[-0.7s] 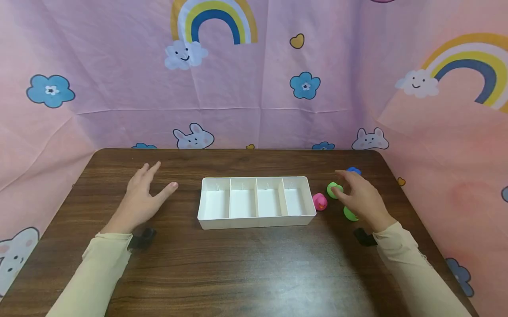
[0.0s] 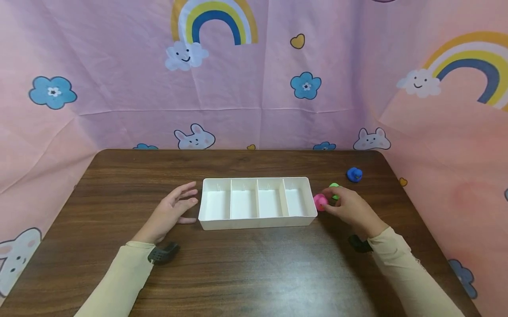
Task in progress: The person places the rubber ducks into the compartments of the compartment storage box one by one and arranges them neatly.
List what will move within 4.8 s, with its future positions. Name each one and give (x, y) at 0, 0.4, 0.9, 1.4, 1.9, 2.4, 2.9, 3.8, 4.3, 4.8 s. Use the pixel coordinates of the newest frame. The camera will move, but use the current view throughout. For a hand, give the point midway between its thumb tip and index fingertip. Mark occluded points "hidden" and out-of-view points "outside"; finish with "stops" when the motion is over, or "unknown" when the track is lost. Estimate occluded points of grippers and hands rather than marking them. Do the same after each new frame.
pink rubber duck: (320, 202) (321, 202) (321, 201) (320, 201) (323, 193) (269, 176) (221, 190) (214, 203) stops
right hand: (314, 200) (313, 202) (313, 203) (313, 202) (317, 196) (264, 181) (216, 194) (206, 203) (206, 202) (218, 185)

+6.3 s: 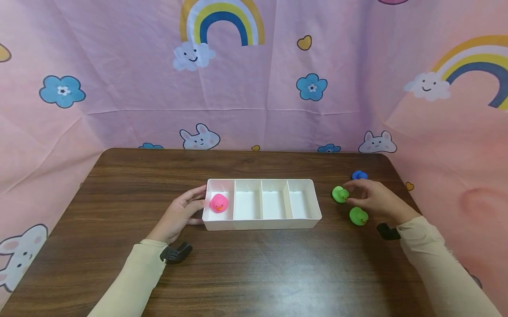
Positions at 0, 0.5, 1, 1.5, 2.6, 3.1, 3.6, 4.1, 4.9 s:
green rubber duck: (341, 194) (339, 194) (339, 195) (339, 196) (324, 177) (291, 174) (258, 184) (247, 197) (246, 200)
right hand: (337, 195) (334, 196) (333, 196) (333, 196) (319, 179) (287, 179) (254, 189) (239, 199) (238, 200)

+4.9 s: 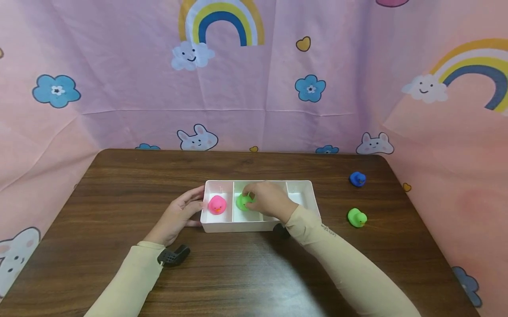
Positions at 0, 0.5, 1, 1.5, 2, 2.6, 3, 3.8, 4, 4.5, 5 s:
green rubber duck: (357, 217) (357, 217) (357, 217) (357, 217) (357, 217) (359, 220) (359, 220) (354, 214) (351, 209) (344, 199) (321, 189)
right hand: (237, 202) (236, 202) (236, 202) (289, 183) (353, 212) (351, 220) (350, 221) (347, 216) (345, 210) (338, 200) (315, 193)

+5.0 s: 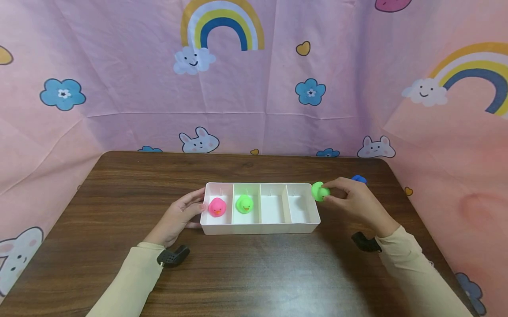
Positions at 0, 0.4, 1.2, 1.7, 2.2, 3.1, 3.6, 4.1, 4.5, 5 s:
green rubber duck: (320, 191) (285, 194) (272, 207) stops
right hand: (314, 195) (280, 198) (265, 207) (264, 207) (271, 196) (353, 176) (353, 180) stops

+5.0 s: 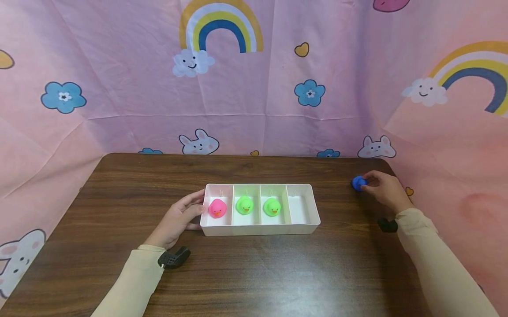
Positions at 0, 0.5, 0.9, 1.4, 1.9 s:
blue rubber duck: (360, 183) (345, 178) (326, 184) (310, 198) (301, 205)
right hand: (354, 183) (341, 180) (322, 187) (305, 200) (293, 209)

